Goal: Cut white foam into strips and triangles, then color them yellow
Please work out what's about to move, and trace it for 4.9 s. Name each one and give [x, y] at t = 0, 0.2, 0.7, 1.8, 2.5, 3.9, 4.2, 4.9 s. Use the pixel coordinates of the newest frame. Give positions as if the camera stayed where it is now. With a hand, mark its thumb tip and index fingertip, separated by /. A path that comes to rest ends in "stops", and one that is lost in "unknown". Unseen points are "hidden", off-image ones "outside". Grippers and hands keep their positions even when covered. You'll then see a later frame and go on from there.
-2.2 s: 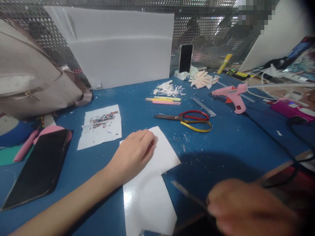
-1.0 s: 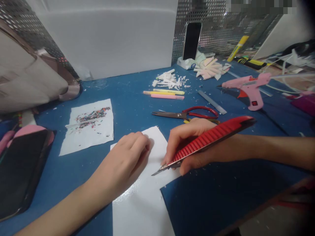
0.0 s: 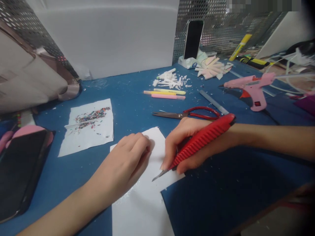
red utility knife: [199, 142] [197, 141] [204, 141] [227, 133] [242, 130] [225, 148] [239, 193] [264, 228]
notched white foam sheet: [143, 193] [143, 193] [143, 193] [143, 193] [143, 193] [143, 193] [143, 193] [162, 183]
left hand: [148, 154]/[147, 158] [150, 155]/[148, 158] [150, 156]/[149, 158] [149, 155]/[150, 156] [149, 156]/[147, 160] [147, 153]/[148, 159] [137, 163]/[147, 158] [149, 235]/[165, 191]
right hand: [185, 179]/[168, 172] [183, 174]/[170, 168] [182, 164]/[176, 163] [201, 154]/[196, 151] [208, 147]/[196, 149] [180, 164]/[170, 168] [186, 192]/[172, 198] [215, 208]/[201, 199]

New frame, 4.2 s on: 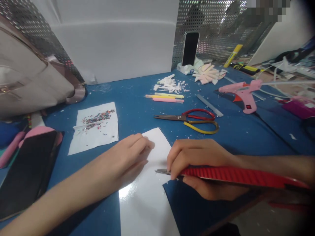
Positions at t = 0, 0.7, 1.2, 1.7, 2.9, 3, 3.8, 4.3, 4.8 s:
red utility knife: [226, 176] [248, 204] [240, 213] [240, 214] [242, 219] [245, 220] [266, 192] [213, 117] [194, 115]
notched white foam sheet: [147, 187] [164, 177] [168, 177] [168, 177] [168, 177] [168, 177] [168, 177] [172, 177] [171, 176]
left hand: [142, 159]/[150, 155] [153, 224]/[167, 184] [151, 223]/[167, 184] [155, 230]/[168, 181] [169, 229]/[172, 172] [169, 228]/[172, 172] [167, 228]/[172, 174] [171, 187]/[175, 161] [176, 151]/[187, 139]
right hand: [185, 179]/[174, 184] [210, 193]/[197, 184] [209, 193]/[197, 195] [212, 195]/[196, 196] [215, 196]/[199, 197] [214, 202]/[199, 201] [214, 179]/[207, 176] [193, 126]/[211, 130] [189, 118]/[196, 115]

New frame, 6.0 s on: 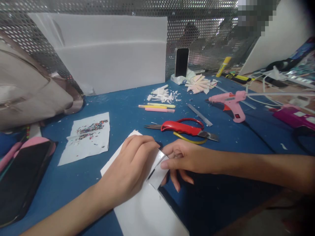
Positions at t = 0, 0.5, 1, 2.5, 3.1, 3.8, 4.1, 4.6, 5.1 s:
white foam strip: [157, 172] [170, 160] [163, 156] [152, 152] [149, 150] [162, 156] [162, 161] [151, 147] [150, 160]
left hand: [147, 157]/[159, 149] [147, 159]/[161, 150] [167, 163]/[158, 163] [163, 158]/[157, 159] [159, 153]/[157, 155] [153, 157]/[155, 157] [155, 157]/[156, 158] [155, 154]/[149, 135] [159, 158]/[151, 136]
right hand: [160, 171]/[164, 174] [169, 157]/[173, 161] [164, 165]/[168, 160] [161, 165]/[160, 159] [163, 146]/[166, 147] [164, 153]/[162, 151] [164, 161]/[162, 160] [163, 152]/[163, 150] [162, 163]/[163, 161]

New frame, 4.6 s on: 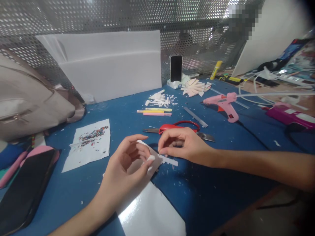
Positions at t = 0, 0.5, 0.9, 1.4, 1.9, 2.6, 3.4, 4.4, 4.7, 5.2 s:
white foam strip: [149, 149] [148, 162] [144, 156] [149, 168] [155, 163] [155, 159] [144, 147] [142, 145] [141, 144] [143, 165]
left hand: [153, 156]/[147, 139] [156, 160]/[148, 139] [153, 154]/[144, 144] [158, 165]/[154, 167] [149, 161]/[156, 164] [149, 159]/[154, 161] [141, 149]/[139, 148] [139, 145]/[135, 145] [138, 145]/[135, 146] [141, 163]/[141, 159]
right hand: [159, 154]/[160, 152] [159, 164]/[160, 162] [159, 150]/[161, 151] [160, 157]/[158, 157] [164, 163]/[164, 161] [163, 147]/[165, 151] [145, 139]/[146, 141] [164, 97]/[159, 97] [151, 120]/[151, 121] [163, 163]/[169, 153]

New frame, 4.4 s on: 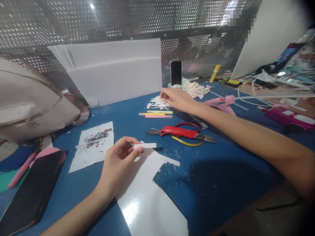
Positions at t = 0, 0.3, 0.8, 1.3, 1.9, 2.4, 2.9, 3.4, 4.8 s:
white foam strip: [145, 146] [144, 145] [146, 165] [146, 161] [141, 144] [142, 141] [141, 141] [137, 141] [135, 144]
white foam strip: [171, 161] [171, 161] [173, 161] [144, 145] [143, 161] [142, 161] [142, 161] [140, 156] [143, 153]
left hand: [143, 146]/[139, 146] [141, 146]/[138, 147] [144, 163]/[144, 159] [147, 152]/[147, 149] [140, 145]/[144, 146] [141, 146]/[144, 147] [142, 146]/[142, 146] [140, 143]/[140, 143] [139, 144]/[133, 145]
right hand: [166, 101]/[161, 100] [153, 123]/[153, 123] [165, 163]/[171, 154] [149, 143]/[144, 143] [142, 141]/[145, 142] [141, 132]/[142, 134] [159, 105]/[154, 106] [146, 133]/[146, 137] [135, 144]/[141, 141]

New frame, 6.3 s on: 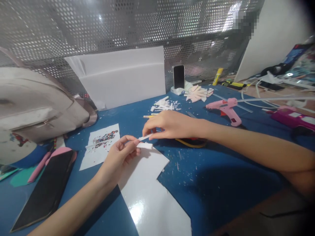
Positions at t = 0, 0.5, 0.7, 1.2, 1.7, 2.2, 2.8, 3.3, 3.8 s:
white foam strip: [144, 146] [144, 137] [144, 137] [144, 140] [144, 140] [145, 165] [143, 155] [146, 158] [145, 157]
white foam strip: [144, 138] [145, 124] [147, 126] [145, 127] [147, 120] [153, 160] [157, 157] [144, 140] [146, 143]
left hand: [140, 140]/[137, 143] [139, 141]/[138, 137] [137, 139]/[138, 138] [140, 141]/[138, 140] [141, 143]/[136, 139] [141, 161]/[146, 157] [140, 156]/[139, 154] [145, 155]/[145, 156] [147, 156]/[147, 158]
right hand: [150, 138]/[147, 139] [152, 122]/[148, 124] [153, 121]/[148, 123] [149, 122]/[147, 123] [154, 115]/[150, 115] [156, 152]/[147, 152] [153, 154]/[146, 150] [148, 138]/[143, 137] [148, 139]/[149, 141]

